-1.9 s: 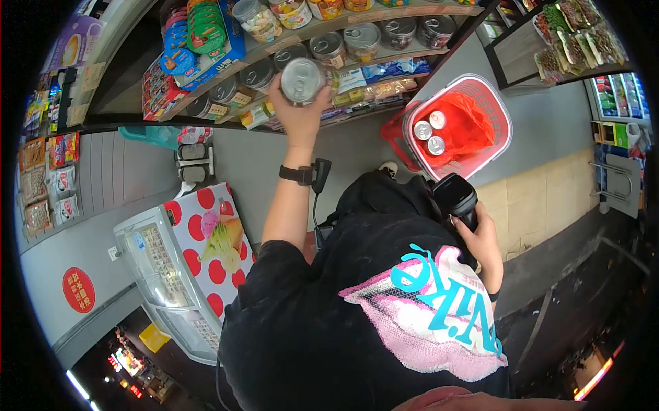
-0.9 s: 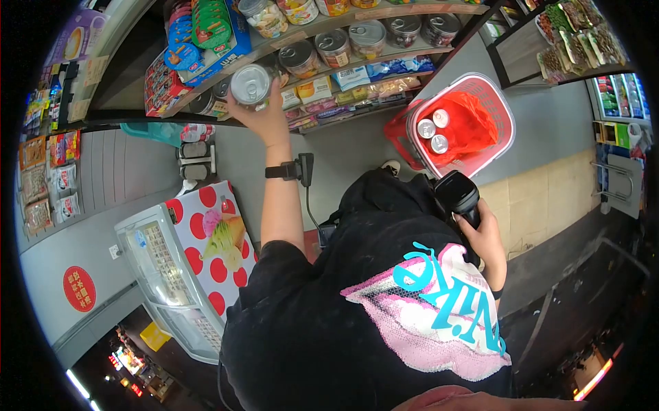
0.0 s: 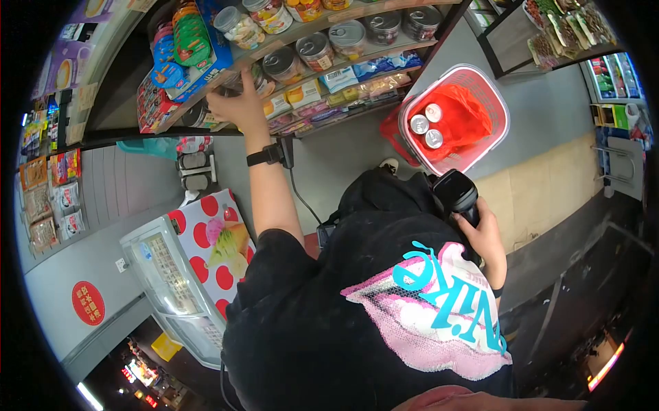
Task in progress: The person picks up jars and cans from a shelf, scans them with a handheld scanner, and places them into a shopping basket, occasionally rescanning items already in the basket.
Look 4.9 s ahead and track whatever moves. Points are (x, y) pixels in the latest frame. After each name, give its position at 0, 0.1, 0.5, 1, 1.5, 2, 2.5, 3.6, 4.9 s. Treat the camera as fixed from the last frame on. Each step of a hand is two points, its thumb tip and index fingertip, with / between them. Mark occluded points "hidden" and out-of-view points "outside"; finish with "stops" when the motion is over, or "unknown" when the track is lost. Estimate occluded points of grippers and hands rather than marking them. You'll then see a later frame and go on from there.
black handheld barcode scanner: (456, 194) (456, 193) (457, 191) (472, 195) (493, 206) (503, 209) (502, 198) (469, 182) (493, 201)
clear snack jar with green label: (433, 113) (433, 113) (433, 113) (433, 113) (433, 113) (421, 112) (454, 121) (416, 165) (470, 220)
left hand: (248, 68)/(217, 81) (249, 73)/(215, 82) (265, 83)/(222, 93) (401, 131)/(404, 123) (430, 135)/(429, 124) (417, 124)/(418, 116) (449, 124)/(441, 114) (420, 149)/(408, 152) (474, 217)/(463, 192)
right hand: (458, 216)/(468, 208) (458, 215)/(468, 207) (460, 214)/(470, 206) (472, 215)/(482, 209) (491, 220)/(499, 220) (502, 220)/(506, 219) (502, 210)/(507, 210) (464, 207)/(476, 196) (473, 240)/(495, 199)

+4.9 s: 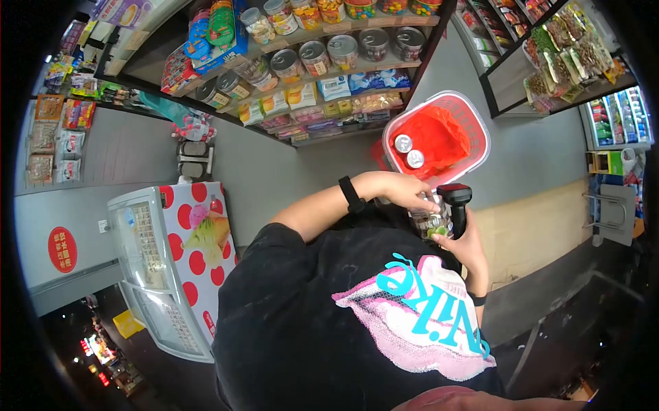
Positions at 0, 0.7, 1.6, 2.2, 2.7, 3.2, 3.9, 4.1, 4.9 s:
black handheld barcode scanner: (456, 202) (462, 220) (457, 205) (451, 195) (449, 190) (450, 194) (451, 247) (442, 255) (459, 205)
clear snack jar with green label: (431, 217) (403, 174) (292, 80) (284, 63) stops
left hand: (435, 213)/(429, 195) (400, 193)/(401, 151) (310, 92)/(277, 67) (299, 69)/(267, 55) (285, 71)/(282, 65) (383, 126)/(388, 122) (423, 165)/(428, 166) (418, 168)/(423, 170) (405, 160)/(412, 148)
right hand: (433, 237)/(460, 203) (455, 242)/(464, 225) (451, 225)/(461, 212) (446, 216)/(456, 204) (443, 211)/(453, 198) (445, 212)/(455, 202) (442, 257)/(448, 257) (435, 263)/(439, 264) (455, 224)/(460, 218)

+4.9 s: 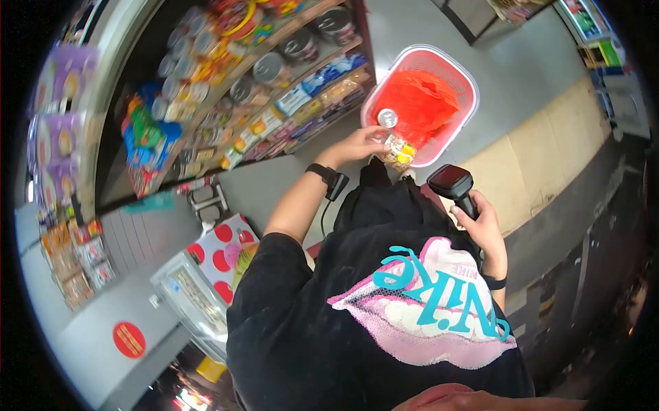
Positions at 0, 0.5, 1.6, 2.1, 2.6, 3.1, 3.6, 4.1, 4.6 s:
black handheld barcode scanner: (453, 186) (428, 182) (426, 185) (423, 178) (428, 170) (439, 167) (447, 161) (449, 160) (457, 160)
clear snack jar with yellow label: (396, 151) (369, 162) (311, 128) (321, 139) (381, 173) (392, 180) (420, 193) (418, 185) (406, 168)
left hand: (385, 150)/(389, 131) (363, 169)/(359, 143) (293, 132)/(290, 118) (311, 141)/(306, 120) (375, 185)/(375, 143) (386, 192)/(390, 150) (407, 208)/(419, 166) (409, 201)/(417, 158) (400, 184)/(399, 140)
right hand: (453, 209)/(459, 198) (435, 207)/(439, 193) (429, 211)/(437, 198) (424, 206)/(432, 190) (429, 196)/(442, 167) (433, 196)/(449, 170) (439, 191)/(458, 162) (432, 202)/(455, 163) (449, 186)/(462, 167)

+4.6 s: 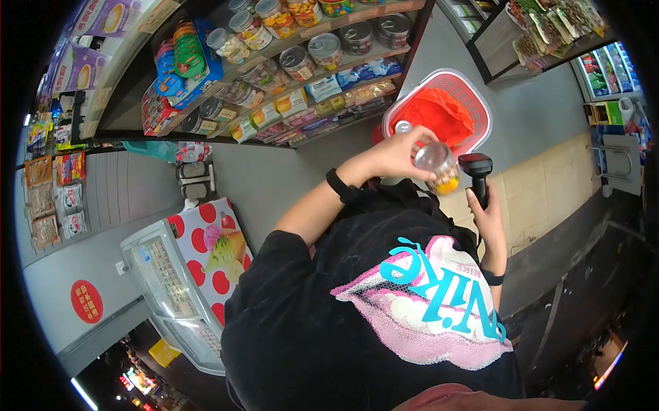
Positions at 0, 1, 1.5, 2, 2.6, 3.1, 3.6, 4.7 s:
clear snack jar with yellow label: (438, 166) (449, 211) (451, 213) (453, 213) (453, 214) (452, 206) stops
jar of dark red snacks with pull-tab lid: (356, 38) (356, 38) (356, 38) (385, 26) (394, 27) stops
left hand: (430, 180)/(434, 141) (416, 107)/(412, 91) (371, 45)/(347, 23) (399, 32)/(360, 14) (401, 44)/(373, 22) (437, 221)/(446, 180) (421, 170)/(423, 146) (276, 60)/(237, 78)

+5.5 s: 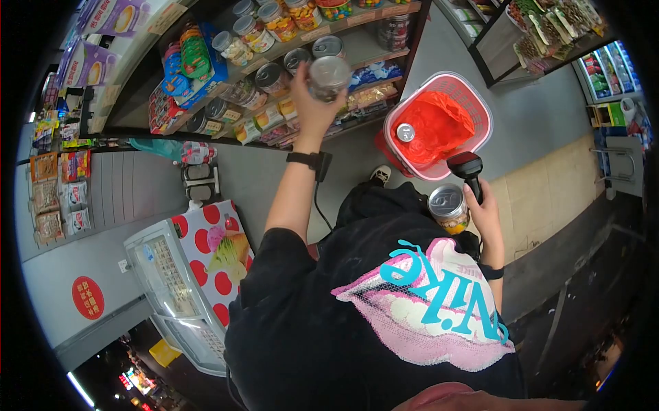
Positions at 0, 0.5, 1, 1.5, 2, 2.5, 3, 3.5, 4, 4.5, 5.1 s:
clear snack jar with green label: (239, 92) (239, 92) (239, 92) (228, 91) (310, 53) (359, 33) stops
clear snack jar with green label: (328, 79) (364, 40) (363, 48) stops
clear snack jar with yellow label: (449, 208) (450, 212) (449, 211) (445, 207) (447, 208) (449, 211) (449, 207) (444, 203) (396, 147) (264, 97) (263, 70)
left hand: (341, 88)/(295, 66) (377, 50)/(347, 25) (331, 65)/(303, 52) (249, 79)/(210, 93) (329, 57)/(284, 53) (376, 38)/(338, 25) (415, 197)/(426, 164) (429, 223)/(442, 180) (387, 155)/(383, 128) (283, 102)/(244, 93) (276, 69)/(247, 69)
right hand: (466, 187)/(471, 180) (468, 193)/(472, 186) (466, 191)/(471, 183) (459, 186)/(465, 177) (462, 188)/(467, 180) (466, 190)/(471, 184) (464, 185)/(468, 178) (459, 182)/(462, 178) (459, 186)/(460, 179) (454, 187)/(456, 181) (454, 188)/(455, 183)

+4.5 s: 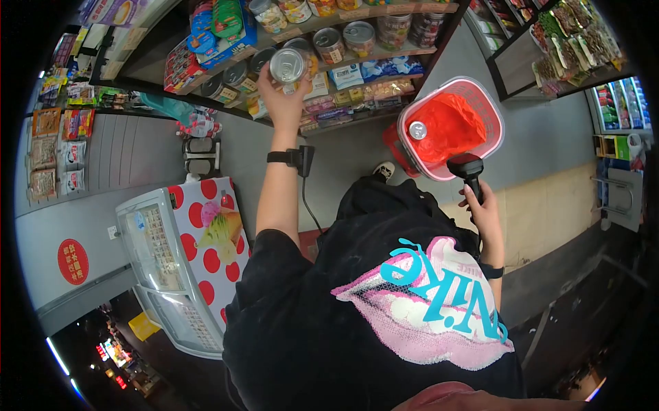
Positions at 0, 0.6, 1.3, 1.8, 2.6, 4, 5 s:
black handheld barcode scanner: (466, 171) (467, 172) (470, 173) (482, 194) (457, 243) (464, 174) (474, 193)
clear snack jar with yellow label: (287, 70) (291, 43) (292, 50) stops
clear jar of dark snacks with silver lid: (417, 130) (417, 130) (417, 130) (417, 130) (411, 133) (374, 105) (448, 88)
left hand: (306, 77)/(268, 63) (304, 44)/(274, 40) (304, 66)/(272, 59) (430, 149)/(434, 142) (410, 148)/(413, 129) (363, 107)/(354, 83) (452, 100)/(438, 64)
right hand: (465, 187)/(467, 182) (464, 188)/(465, 183) (469, 188)/(469, 185) (479, 206)/(478, 206) (453, 248)/(450, 251) (464, 193)/(467, 186) (470, 210)/(474, 203)

